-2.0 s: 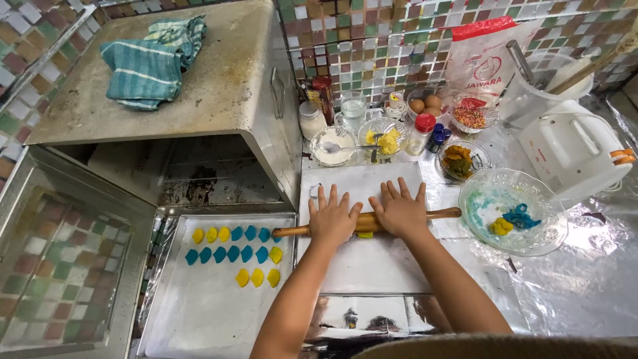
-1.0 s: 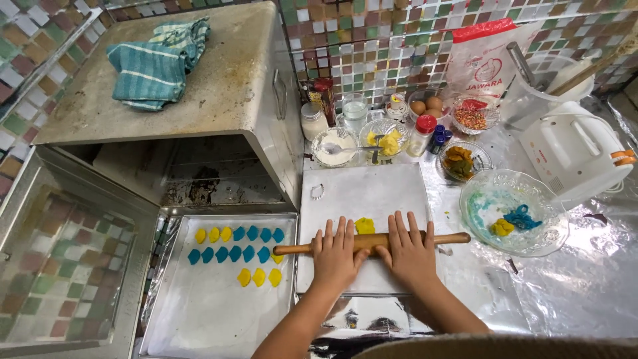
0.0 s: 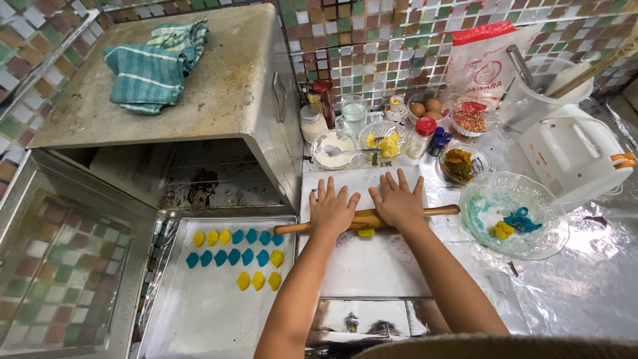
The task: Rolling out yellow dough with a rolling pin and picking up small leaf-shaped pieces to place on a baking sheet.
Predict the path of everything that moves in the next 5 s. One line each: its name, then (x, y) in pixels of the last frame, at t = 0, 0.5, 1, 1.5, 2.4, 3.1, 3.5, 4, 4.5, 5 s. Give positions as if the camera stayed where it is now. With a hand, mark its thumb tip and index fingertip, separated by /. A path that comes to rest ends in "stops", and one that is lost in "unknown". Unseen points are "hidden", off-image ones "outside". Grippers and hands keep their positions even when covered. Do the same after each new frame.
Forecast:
wooden rolling pin: (367, 219) (370, 240) (371, 242) (368, 219) (372, 244) (343, 216) (350, 221) (362, 233) (363, 232) (365, 250)
left hand: (357, 195)/(345, 187) (364, 239)/(347, 214) (373, 247)/(349, 215) (365, 196)/(341, 179) (365, 261)/(355, 231) (337, 238)/(322, 213) (344, 241)/(331, 215) (355, 249)/(351, 221) (353, 211)/(345, 209) (354, 244)/(345, 225)
right hand: (373, 191)/(384, 176) (377, 233)/(388, 207) (377, 237)/(390, 210) (373, 192)/(382, 176) (391, 249)/(404, 231) (365, 239)/(363, 228) (376, 235)/(374, 230) (374, 204)/(385, 184) (376, 207)/(386, 189) (379, 245)/(390, 218)

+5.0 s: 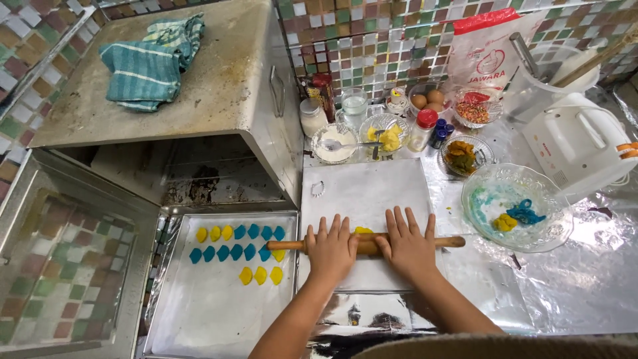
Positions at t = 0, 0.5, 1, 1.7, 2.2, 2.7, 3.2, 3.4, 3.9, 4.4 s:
wooden rolling pin: (366, 243) (363, 232) (360, 219) (362, 233) (363, 244) (359, 215) (362, 231) (364, 241) (364, 236) (361, 216)
left hand: (355, 237)/(345, 218) (352, 217)/(344, 204) (349, 195)/(338, 185) (352, 219)/(344, 207) (354, 238)/(346, 217) (346, 184)/(334, 175) (356, 217)/(344, 201) (356, 237)/(345, 216) (357, 230)/(344, 208) (354, 190)/(340, 171)
right hand: (379, 238)/(391, 210) (375, 214)/(387, 193) (372, 188)/(384, 172) (374, 218)/(384, 197) (373, 238)/(387, 210) (370, 178)/(381, 162) (372, 213)/(383, 189) (374, 236)/(385, 207) (373, 226)/(385, 199) (371, 184)/(386, 162)

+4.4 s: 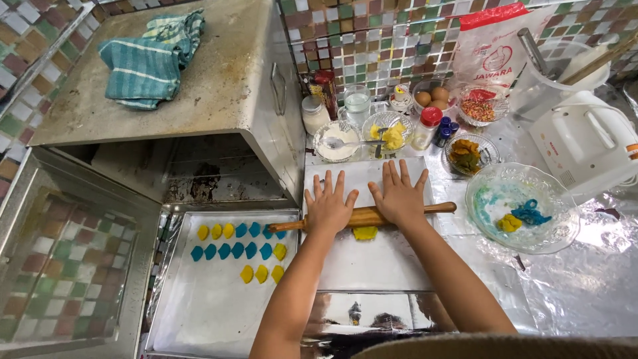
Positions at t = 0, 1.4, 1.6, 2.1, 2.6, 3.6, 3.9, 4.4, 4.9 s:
wooden rolling pin: (363, 217) (363, 226) (362, 220) (362, 227) (366, 247) (340, 214) (342, 214) (360, 220) (359, 217)
left hand: (356, 192)/(342, 172) (359, 212)/(345, 194) (357, 200)/(343, 185) (361, 217)/(345, 197) (355, 261)/(352, 231) (330, 237)/(316, 210) (332, 236)/(319, 208) (348, 233)/(350, 206) (351, 198)/(345, 196)
right hand: (373, 185)/(388, 163) (372, 206)/(385, 185) (370, 193)/(383, 174) (372, 211)/(383, 188) (378, 253)/(387, 224) (375, 215)/(374, 212) (375, 224)/(375, 214) (378, 191)/(389, 178) (381, 191)/(390, 176)

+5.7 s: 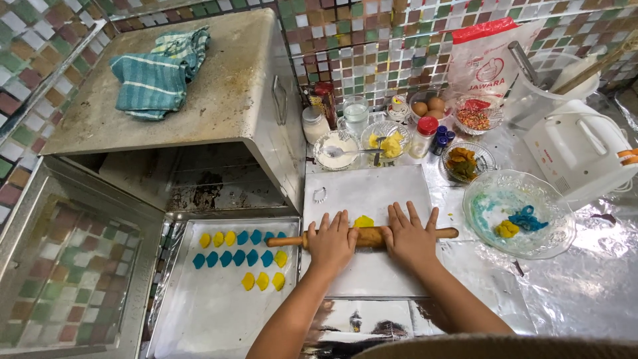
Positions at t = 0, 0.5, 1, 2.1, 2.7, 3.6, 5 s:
wooden rolling pin: (363, 237) (359, 215) (360, 220) (360, 217) (361, 225) (360, 225) (361, 239)
left hand: (353, 230)/(343, 211) (351, 191)/(338, 183) (354, 200)/(342, 191) (357, 196)/(340, 188) (358, 211)/(343, 198) (358, 211)/(344, 194) (361, 239)/(346, 214)
right hand: (386, 229)/(393, 207) (379, 184)/(391, 170) (381, 195)/(390, 179) (380, 187)/(391, 174) (381, 206)/(390, 188) (380, 204)/(391, 188) (381, 235)/(393, 209)

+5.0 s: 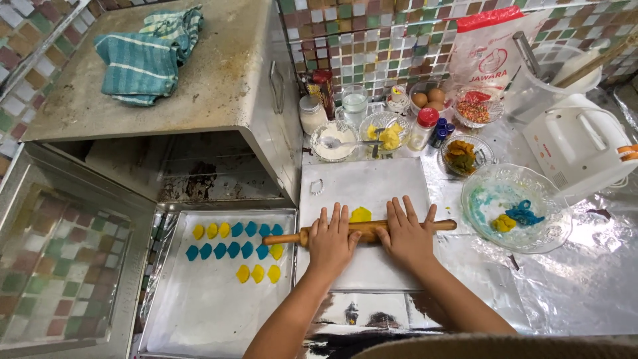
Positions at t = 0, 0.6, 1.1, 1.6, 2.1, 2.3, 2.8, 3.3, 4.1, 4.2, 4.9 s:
wooden rolling pin: (360, 232) (357, 206) (359, 218) (361, 231) (358, 207) (358, 205) (360, 223) (363, 233) (356, 201) (357, 202) (360, 227)
left hand: (359, 232)/(345, 206) (352, 180)/(339, 168) (358, 203)/(343, 187) (365, 235)/(347, 207) (356, 184)/(341, 171) (353, 176)/(336, 165) (362, 216)/(344, 193) (367, 244)/(348, 213) (348, 170)/(333, 162) (349, 172)/(335, 161) (368, 235)/(344, 204)
right hand: (380, 228)/(392, 202) (375, 174)/(387, 162) (376, 198)/(386, 180) (378, 230)/(391, 200) (370, 179)/(381, 165) (371, 175)/(379, 163) (372, 214)/(384, 189) (376, 242)/(389, 208) (370, 167)/(377, 161) (370, 169)/(379, 160) (374, 230)/(386, 198)

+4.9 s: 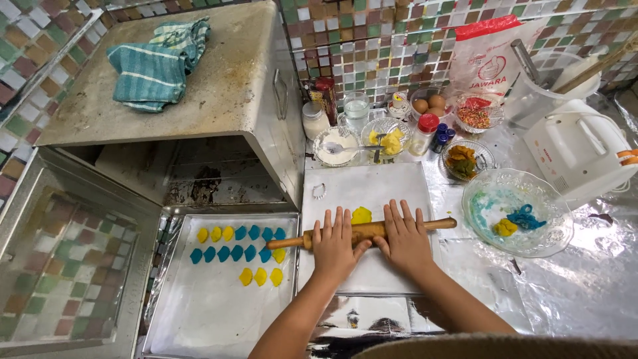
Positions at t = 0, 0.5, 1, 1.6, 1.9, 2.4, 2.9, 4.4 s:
wooden rolling pin: (362, 233) (362, 235) (358, 212) (361, 224) (364, 236) (363, 234) (357, 208) (361, 224)
left hand: (370, 242)/(346, 211) (372, 251)/(348, 216) (363, 196)/(348, 188) (370, 223)/(348, 197) (376, 257)/(351, 219) (377, 255)/(351, 216) (364, 194)/(345, 181) (374, 232)/(349, 201)
right hand: (376, 237)/(388, 205) (376, 242)/(389, 211) (369, 189)/(379, 175) (373, 212)/(381, 189) (377, 244)/(387, 213) (375, 240)/(386, 210) (364, 185)/(377, 170) (371, 219)/(382, 193)

